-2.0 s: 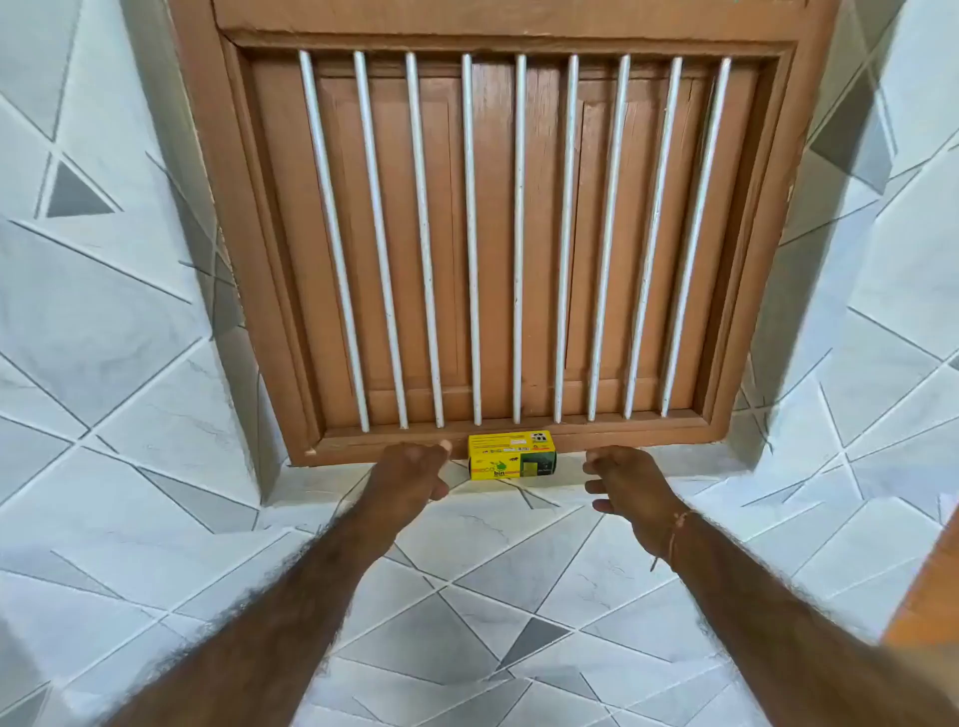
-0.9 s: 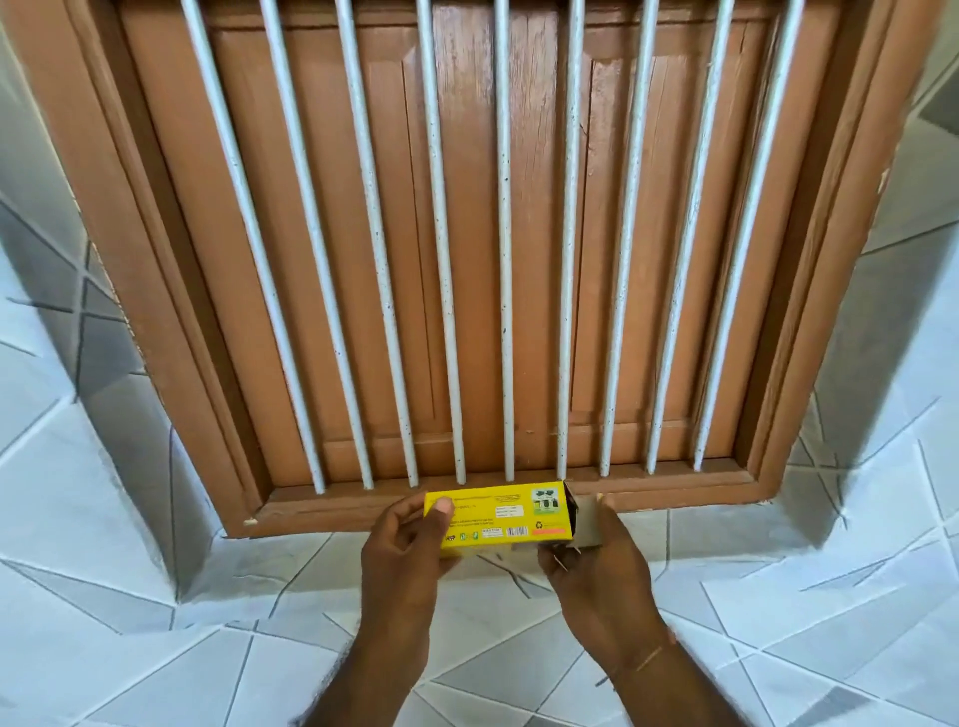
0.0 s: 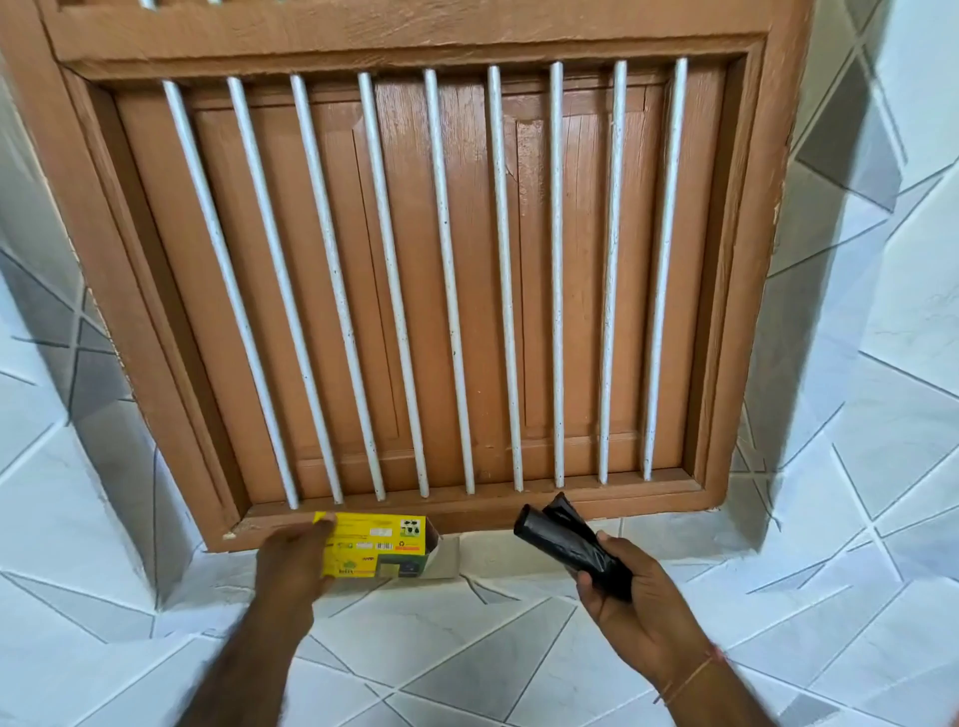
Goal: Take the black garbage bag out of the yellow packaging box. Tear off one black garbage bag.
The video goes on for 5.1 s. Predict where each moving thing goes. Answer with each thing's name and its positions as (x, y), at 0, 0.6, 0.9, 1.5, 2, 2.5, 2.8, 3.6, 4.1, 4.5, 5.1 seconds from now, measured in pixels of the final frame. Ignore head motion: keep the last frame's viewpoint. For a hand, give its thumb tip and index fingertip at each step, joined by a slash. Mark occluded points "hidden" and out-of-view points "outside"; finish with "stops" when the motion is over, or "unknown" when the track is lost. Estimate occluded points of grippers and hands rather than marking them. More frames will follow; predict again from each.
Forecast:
yellow packaging box: (375, 546) (258, 591) stops
roll of black garbage bags: (574, 550) (503, 573) (483, 539) (511, 640) (511, 632) (586, 641) (569, 609) (594, 591) (541, 552) (575, 544) (566, 547)
single black garbage bag: hidden hidden hidden (406, 556) (385, 622) (493, 638) (529, 638) (432, 587) (503, 638) (487, 581) (449, 582)
left hand: (333, 513)/(333, 526) (482, 556)/(473, 513) (474, 533)/(481, 529) (318, 477)/(328, 477) (383, 473)/(364, 432) (438, 514)/(425, 546) (517, 578)/(520, 589) (392, 504)/(383, 528) (501, 552)/(516, 539) (478, 527)/(473, 524) (446, 534)/(440, 537)
right hand: (589, 538)/(581, 539) (516, 546)/(527, 544) (519, 509)/(496, 521) (502, 548)/(477, 546) (459, 564)/(471, 545) (525, 553)/(524, 560) (497, 538)/(507, 542) (542, 579)/(535, 557) (497, 546)/(481, 519) (534, 527)/(527, 511) (521, 524)/(523, 506)

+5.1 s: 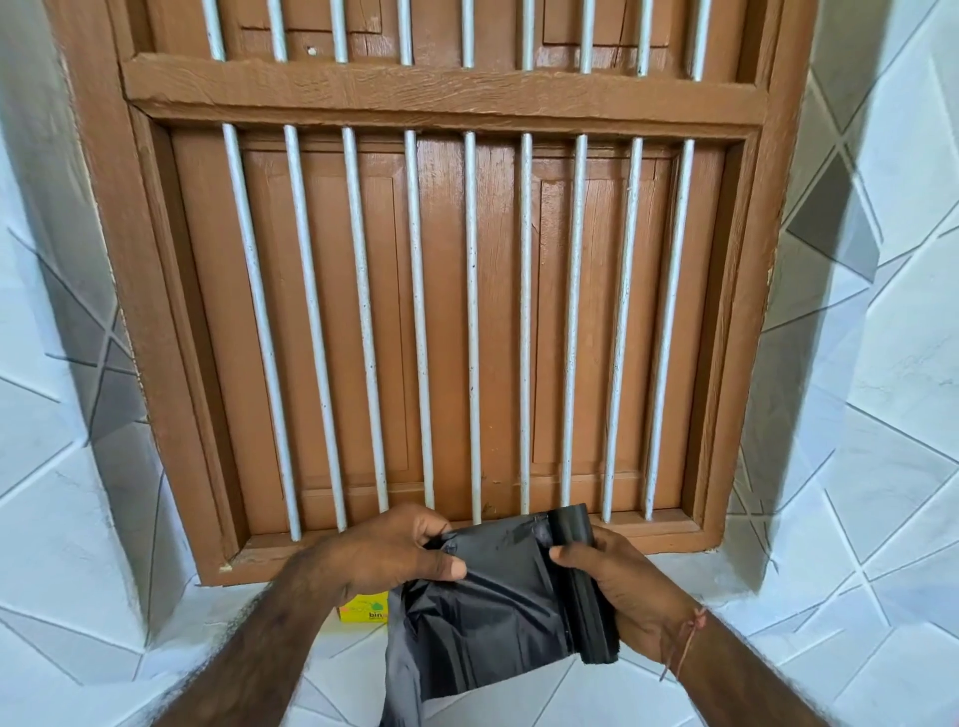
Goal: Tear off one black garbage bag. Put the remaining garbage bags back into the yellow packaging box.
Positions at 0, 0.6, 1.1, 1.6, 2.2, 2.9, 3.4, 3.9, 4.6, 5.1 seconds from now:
yellow packaging box: (369, 606) (369, 606) (369, 606) (369, 606) (369, 606) (438, 586) (442, 591) (438, 606) (423, 622) (462, 600)
roll of black garbage bags: (586, 583) (595, 595) (582, 613) (582, 602) (659, 550) (582, 566) (531, 534) (533, 531) (520, 538) (533, 533)
single black garbage bag: (472, 618) (461, 625) (510, 670) (503, 677) (427, 694) (415, 719) (424, 708) (447, 708) (449, 714) (470, 700)
left hand: (471, 568)/(465, 571) (445, 587)/(454, 579) (525, 548)/(525, 571) (528, 548)/(533, 563) (427, 574)/(428, 587) (434, 616)/(453, 557) (473, 611)/(463, 526) (486, 616)/(476, 536) (495, 622)/(486, 538) (511, 600)/(501, 519)
right hand: (544, 558)/(540, 542) (568, 537)/(547, 533) (538, 547)/(518, 555) (539, 533)/(541, 537) (646, 493)/(655, 501) (581, 540)/(596, 524) (533, 504)/(555, 494) (528, 496)/(560, 489) (502, 506)/(534, 494) (519, 497)/(553, 501)

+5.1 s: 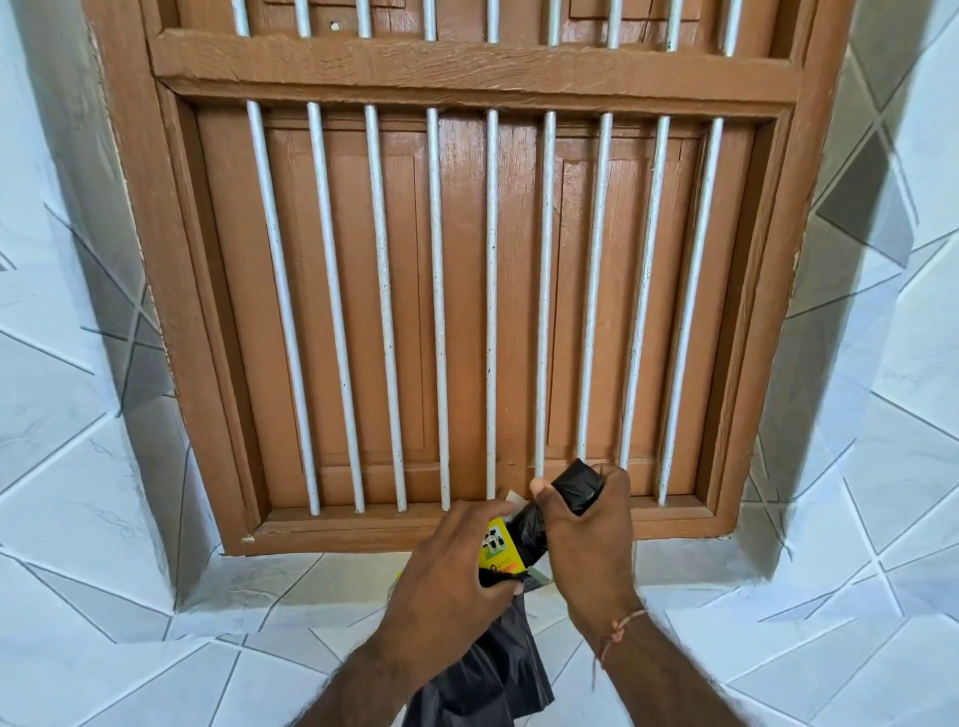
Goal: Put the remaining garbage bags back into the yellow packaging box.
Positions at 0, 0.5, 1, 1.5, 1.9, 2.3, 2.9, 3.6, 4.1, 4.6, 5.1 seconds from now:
yellow packaging box: (501, 553) (488, 528) (524, 546) (479, 543) (471, 541) (469, 554) (458, 542) (463, 551) (461, 533) (476, 535) (489, 543)
roll of black garbage bags: (550, 511) (521, 505) (573, 534) (540, 514) (537, 518) (543, 556) (533, 549) (531, 527) (530, 513) hidden hidden
single black garbage bag: (487, 667) (491, 647) (469, 633) (451, 665) (435, 660) (417, 666) (423, 664) (428, 664) (438, 661) (457, 671) (474, 693)
left hand: (527, 575)/(519, 497) (524, 557)/(503, 486) (467, 501)/(451, 478) (426, 544)/(438, 534) (416, 536)/(427, 525) (413, 539)/(421, 521) (402, 525)/(407, 504) (403, 550)/(423, 545) (401, 524)/(410, 512) (425, 538)/(421, 519) (444, 557)/(429, 537)
right hand: (536, 476)/(570, 481) (516, 511)/(531, 468) (558, 538)/(545, 532) (553, 507)/(532, 507) (548, 518)/(554, 497) (539, 558)/(540, 538) (539, 567)/(534, 534) (546, 554)/(547, 538) (533, 530)/(544, 506) (557, 528)/(551, 512) (560, 533)/(546, 534)

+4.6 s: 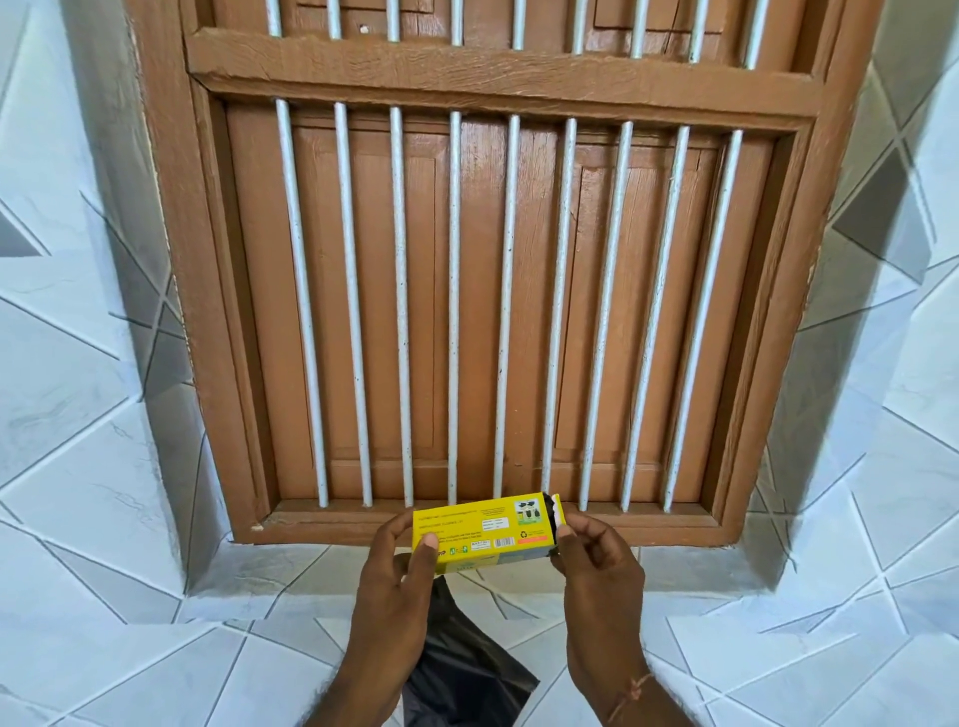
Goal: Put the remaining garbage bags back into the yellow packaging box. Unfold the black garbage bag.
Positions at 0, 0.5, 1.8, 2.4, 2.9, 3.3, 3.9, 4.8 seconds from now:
single black garbage bag: (462, 664) (478, 686) (450, 659) outside outside outside outside outside
left hand: (435, 532)/(430, 513) (452, 552)/(438, 532) (418, 500)/(416, 488) (320, 635)/(319, 612) outside outside outside outside
right hand: (563, 529)/(558, 512) (566, 534)/(552, 534) (382, 720)/(400, 694) outside outside outside outside unknown

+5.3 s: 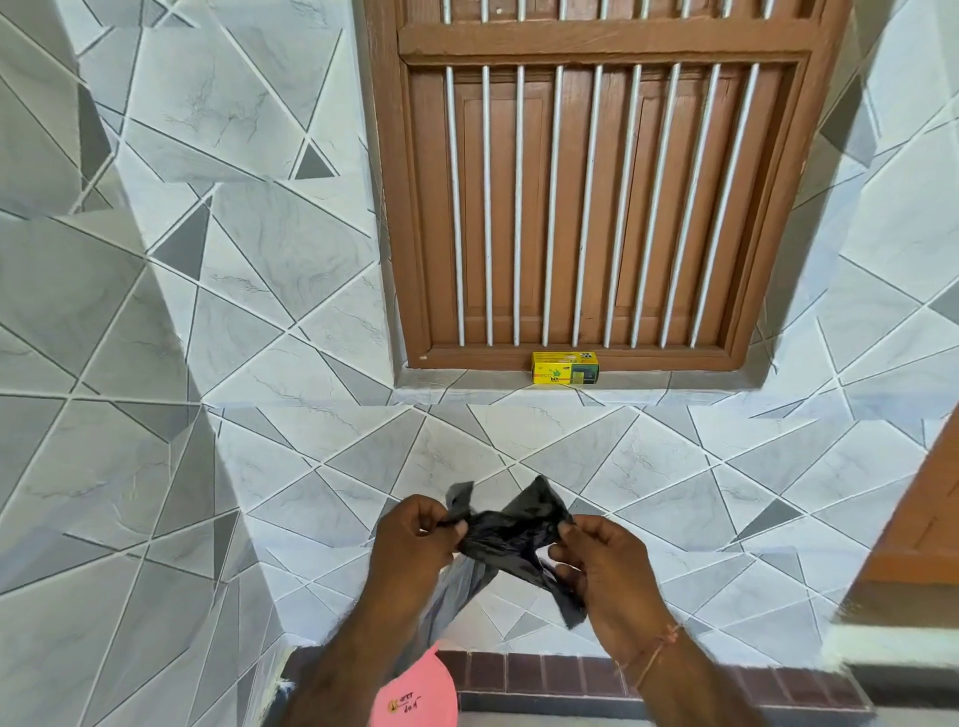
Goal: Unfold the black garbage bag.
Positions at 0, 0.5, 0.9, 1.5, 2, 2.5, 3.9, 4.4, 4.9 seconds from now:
single black garbage bag: (506, 547) (520, 588) (520, 612) (484, 547) (511, 578) (482, 557) (537, 641) (542, 566) (621, 646)
left hand: (459, 529)/(450, 531) (449, 492)/(445, 480) (445, 529)/(427, 513) (413, 476)/(388, 473) (402, 541)/(419, 519) (343, 502)/(340, 494) (388, 597)/(382, 585) (412, 636)/(434, 602) (531, 598)/(501, 603)
right hand: (557, 529)/(558, 527) (550, 521)/(567, 473) (547, 527)/(538, 523) (579, 559)/(547, 527) (640, 537)/(611, 527) (655, 608)/(640, 589) (680, 580)/(691, 575) (630, 622)/(620, 568) (665, 594)/(649, 563)

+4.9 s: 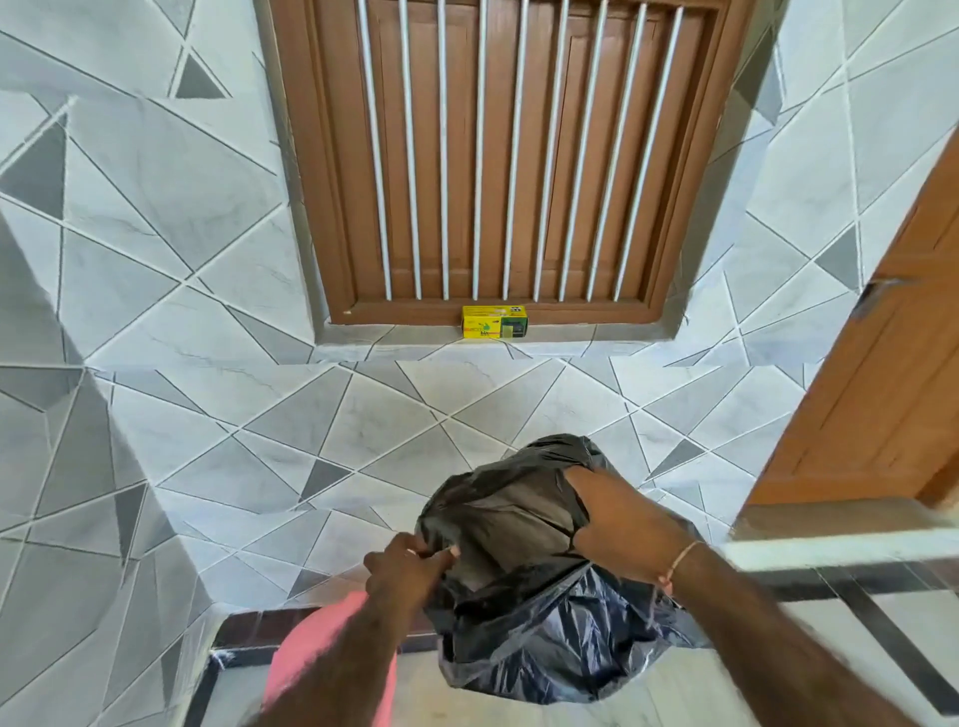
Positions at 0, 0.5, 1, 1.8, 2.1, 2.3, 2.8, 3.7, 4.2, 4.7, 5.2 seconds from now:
single black garbage bag: (536, 577) (563, 599) (489, 436) (476, 581) (463, 587) (442, 603) (311, 577) (181, 582) (178, 595) (197, 636) (210, 630)
left hand: (456, 543)/(427, 551) (411, 537)/(410, 530) (344, 517)/(360, 483) (332, 573)/(345, 527) (342, 589)/(340, 541) (324, 613)/(308, 578) (152, 590)/(131, 531) (17, 605)/(36, 593) (25, 608)/(44, 586) (73, 632)/(87, 605) (92, 634)/(104, 593)
right hand: (575, 526)/(562, 500) (656, 547)/(681, 549) (590, 532)/(593, 514) (589, 563)/(593, 528) (568, 555)/(548, 493) (553, 562)/(536, 544) (432, 497)/(437, 491) (304, 545)/(303, 528) (306, 535)/(310, 524) (327, 577)/(326, 555) (331, 581)/(332, 565)

